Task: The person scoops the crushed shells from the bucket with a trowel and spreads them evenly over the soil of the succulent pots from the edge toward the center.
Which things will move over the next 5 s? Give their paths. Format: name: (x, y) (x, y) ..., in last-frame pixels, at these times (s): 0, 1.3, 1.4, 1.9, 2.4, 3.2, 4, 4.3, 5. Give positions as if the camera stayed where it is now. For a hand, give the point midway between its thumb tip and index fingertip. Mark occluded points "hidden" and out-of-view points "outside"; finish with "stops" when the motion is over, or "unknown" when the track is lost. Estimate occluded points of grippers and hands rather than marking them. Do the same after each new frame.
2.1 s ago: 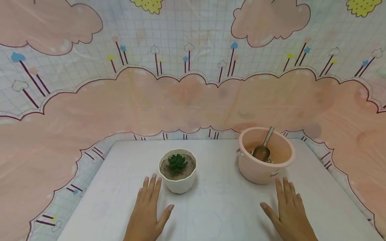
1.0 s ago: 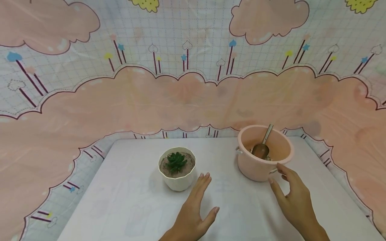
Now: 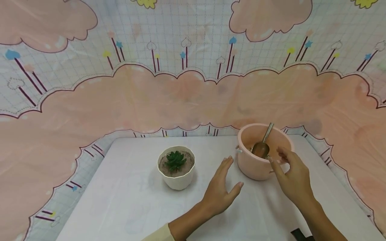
left hand: (233, 169) (241, 149) stops
right hand: (270, 153) (267, 132) (267, 131) (262, 132) (261, 133) (266, 129) (268, 129) (267, 132) (265, 133)

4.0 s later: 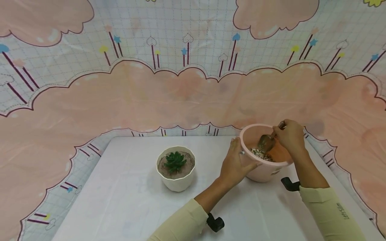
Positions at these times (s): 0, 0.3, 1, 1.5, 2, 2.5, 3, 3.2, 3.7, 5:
metal trowel: (269, 140) (266, 143) (264, 144) (262, 145) (258, 146) (257, 146) (259, 148) (258, 148) (259, 149) (260, 152)
right hand: (270, 129) (269, 132) (267, 132) (265, 133) (262, 135) (260, 135) (259, 137) (259, 138) (258, 138) (259, 142)

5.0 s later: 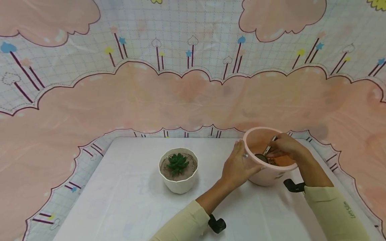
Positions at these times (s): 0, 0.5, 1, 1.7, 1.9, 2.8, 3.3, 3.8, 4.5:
metal trowel: (264, 155) (265, 154) (264, 153) (265, 148) (265, 146) (266, 143) (266, 141) (269, 140) (279, 135)
scoopful of crushed shells: hidden hidden (261, 158) (260, 153) (259, 151) (258, 147) (258, 144) (261, 142) (273, 135)
right hand: (263, 145) (264, 143) (265, 142) (270, 137) (270, 136) (273, 133) (276, 132) (283, 132) (292, 131)

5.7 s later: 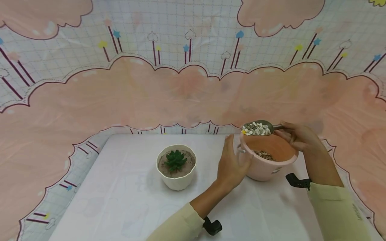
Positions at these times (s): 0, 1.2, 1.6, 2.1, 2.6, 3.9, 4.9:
metal trowel: (262, 128) (217, 131) (208, 135) (205, 141) stops
scoopful of crushed shells: (256, 129) (213, 134) (204, 139) (201, 144) stops
left hand: (238, 144) (186, 149) (174, 153) (173, 159) stops
right hand: (276, 122) (230, 122) (220, 124) (217, 127) stops

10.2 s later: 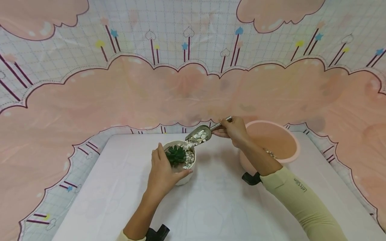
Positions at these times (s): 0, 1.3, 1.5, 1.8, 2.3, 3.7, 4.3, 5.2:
scoopful of crushed shells: (193, 143) (191, 147) (190, 148) (190, 149) (189, 151) (190, 152) stops

